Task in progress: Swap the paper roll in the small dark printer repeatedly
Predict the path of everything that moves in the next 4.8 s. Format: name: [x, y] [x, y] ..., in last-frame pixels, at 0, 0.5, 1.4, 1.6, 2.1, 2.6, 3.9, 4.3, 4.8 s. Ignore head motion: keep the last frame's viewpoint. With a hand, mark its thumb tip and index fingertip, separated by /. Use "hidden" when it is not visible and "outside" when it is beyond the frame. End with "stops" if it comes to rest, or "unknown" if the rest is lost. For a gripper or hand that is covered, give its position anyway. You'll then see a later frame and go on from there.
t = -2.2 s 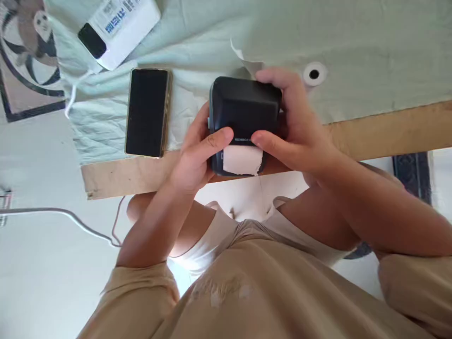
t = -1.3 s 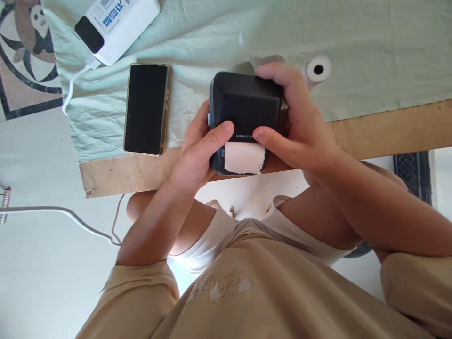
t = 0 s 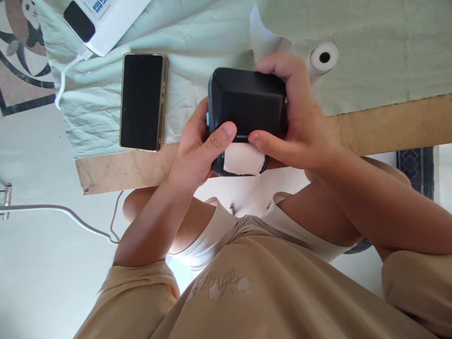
small dark label printer: [246, 118] [246, 118] [246, 116] [245, 116] [246, 111] [241, 109] [238, 103] [237, 103] [242, 100]
thin white paper roll with wide black core: [244, 158] [243, 158] [243, 158] [243, 158] [247, 129] [247, 114] hidden [389, 14] [389, 14]
white paper roll with narrow core: [321, 60] [321, 60] [321, 60] [321, 60] [321, 60] [321, 60] [321, 60] [321, 60] [303, 68]
left hand: [223, 86]/[228, 110] [193, 80]/[232, 105] [187, 90]/[215, 114] [187, 90]/[210, 119] [204, 76]/[230, 108] [195, 84]/[227, 95] [191, 78]/[224, 106] [192, 78]/[225, 103] [193, 72]/[232, 94]
right hand: [242, 143]/[246, 72] [243, 142]/[247, 71] [249, 146]/[242, 68] [251, 148]/[243, 69] [277, 108]/[288, 64] [261, 94]/[258, 91] unknown

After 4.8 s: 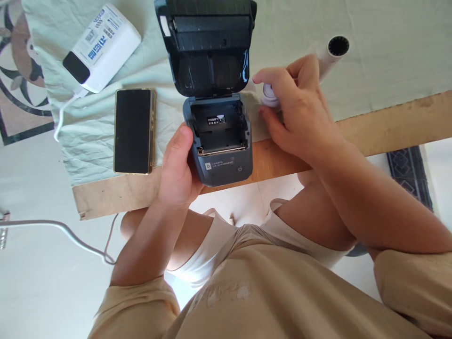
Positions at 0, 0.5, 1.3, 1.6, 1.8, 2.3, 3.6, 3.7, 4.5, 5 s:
small dark label printer: [219, 127] [216, 131] [216, 130] [216, 130] [216, 134] [215, 143] [222, 124] [218, 127] [221, 135] [224, 134]
white paper roll with narrow core: [270, 95] [268, 102] [286, 85] [292, 80] [236, 104] [218, 117] [228, 145] [228, 146] [230, 166] [231, 167]
left hand: [172, 110]/[210, 123] [177, 118]/[202, 136] [171, 117]/[204, 131] [175, 119]/[204, 134] [174, 119]/[203, 133] [196, 127]/[208, 132] [221, 151]/[211, 129] [222, 156]/[209, 129] [225, 169]/[210, 128] [228, 169]/[212, 121]
right hand: [256, 121]/[247, 84] [254, 109]/[265, 73] [278, 76]/[274, 74] [246, 112]/[256, 70] [239, 131]/[220, 85] [237, 124]/[223, 124] [252, 109]/[241, 55] [256, 99]/[245, 57] [237, 143]/[233, 134] [233, 151]/[228, 104]

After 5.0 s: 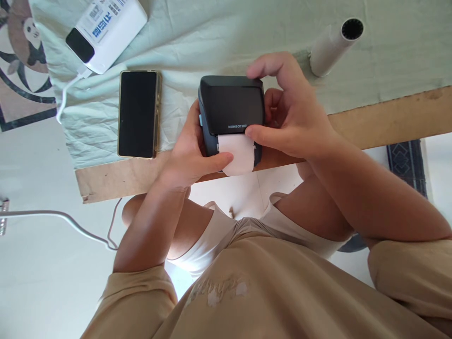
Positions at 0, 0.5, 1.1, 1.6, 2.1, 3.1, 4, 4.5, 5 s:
small dark label printer: [232, 118] [232, 123] [231, 120] [231, 120] [234, 109] [229, 115] [232, 118] [233, 116] [225, 128]
thin white paper roll with wide black core: [335, 46] [335, 46] [335, 46] [335, 46] [335, 46] [335, 46] [335, 46] [352, 21] [247, 102]
white paper roll with narrow core: [237, 153] [232, 162] [234, 157] [228, 158] [236, 120] [328, 60] [279, 89] stops
left hand: [234, 152]/[219, 105] [205, 119]/[217, 100] [191, 102]/[211, 98] [208, 105]/[217, 109] [204, 108]/[222, 97] [202, 108]/[218, 105] [206, 117]/[215, 105] [201, 114]/[214, 105] [201, 109]/[217, 108]
right hand: [240, 135]/[237, 86] [236, 148]/[226, 82] [233, 141]/[229, 77] [234, 155]/[223, 83] [267, 78]/[298, 97] [315, 52]/[297, 44] [318, 61]/[334, 9] [350, 31]/[350, 17] [249, 133]/[252, 113]

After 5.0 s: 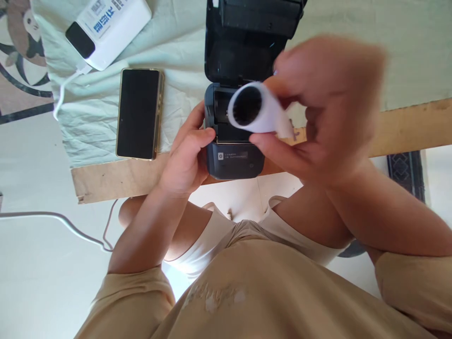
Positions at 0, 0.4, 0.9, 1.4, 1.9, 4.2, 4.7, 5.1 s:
small dark label printer: [230, 132] [234, 129] [232, 111] [239, 116] [234, 130] [228, 122] [228, 125] [238, 115]
thin white paper roll with wide black core: [258, 108] [230, 120] [230, 135] [242, 144] [236, 177] [224, 167] [224, 166] [240, 133]
left hand: [205, 112]/[221, 110] [209, 116]/[219, 112] [226, 136]/[225, 115] [232, 152]/[227, 111] [210, 135]/[224, 111] [194, 101]/[213, 113] [198, 113]/[206, 123] [199, 105]/[222, 119]
right hand: [254, 138]/[258, 117] [244, 107]/[239, 122] [232, 169]/[237, 175] [297, 81]/[270, 65] [258, 146]/[245, 138] [237, 153]/[224, 82] [239, 155]/[227, 88] [270, 112]/[265, 82]

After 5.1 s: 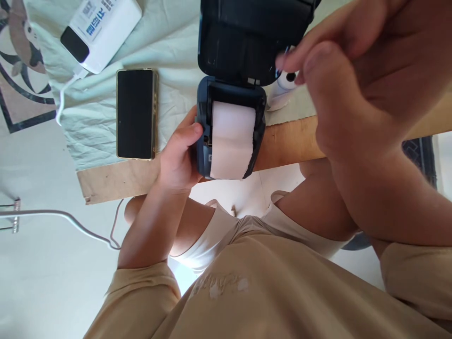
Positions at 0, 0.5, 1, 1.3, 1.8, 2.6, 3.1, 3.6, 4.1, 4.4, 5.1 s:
small dark label printer: [232, 108] [237, 112] [230, 114] [230, 116] [231, 115] [232, 115] [223, 116] [227, 125] [226, 108] [227, 108] [226, 112]
thin white paper roll with wide black core: [233, 127] [244, 132] outside [344, 48] [333, 50] stops
white paper roll with narrow core: [284, 88] [284, 88] [284, 88] [284, 88] [284, 88] [326, 43] [291, 68] [248, 100] [222, 126] [231, 134] [231, 135]
left hand: [190, 100]/[216, 114] [205, 114]/[228, 122] [192, 112]/[216, 121] [194, 112]/[218, 120] [190, 109]/[219, 112] [178, 100]/[218, 112] [183, 107]/[213, 111] [186, 104]/[214, 120] [195, 107]/[217, 122] [196, 101]/[226, 119] [215, 146]/[212, 109]
right hand: [263, 104]/[258, 73] [250, 141]/[233, 120] outside/[377, 0] [306, 81]/[337, 47] [295, 88]/[284, 48] [320, 56]/[305, 15] unknown

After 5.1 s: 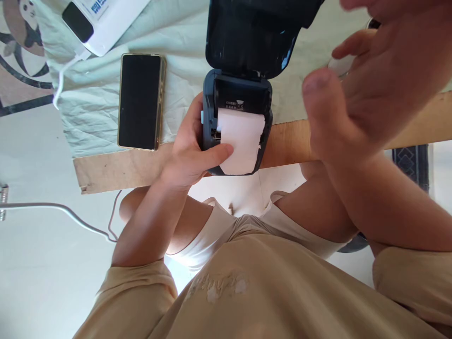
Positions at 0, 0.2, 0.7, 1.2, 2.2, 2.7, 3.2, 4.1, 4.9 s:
small dark label printer: [237, 105] [239, 105] [239, 115] [238, 120] [236, 119] [242, 109] [243, 110] [239, 116] [230, 110]
white paper roll with narrow core: [241, 129] [243, 132] [240, 154] [236, 163] [231, 160] [246, 120] [248, 126] [324, 59] [289, 77]
left hand: [224, 140]/[222, 102] [231, 148]/[221, 102] [223, 140]/[217, 105] [223, 116]/[220, 99] [194, 89]/[208, 117] [222, 103]/[235, 102] [219, 100]/[242, 106] [207, 96]/[214, 80] [195, 97]/[210, 84]
right hand: [283, 81]/[277, 23] [289, 74]/[281, 34] [251, 135]/[249, 123] [241, 147]/[236, 81] [240, 150]/[227, 86] [288, 47]/[291, 48] [257, 124]/[242, 103] [301, 75]/[311, 55] [302, 81]/[312, 34]

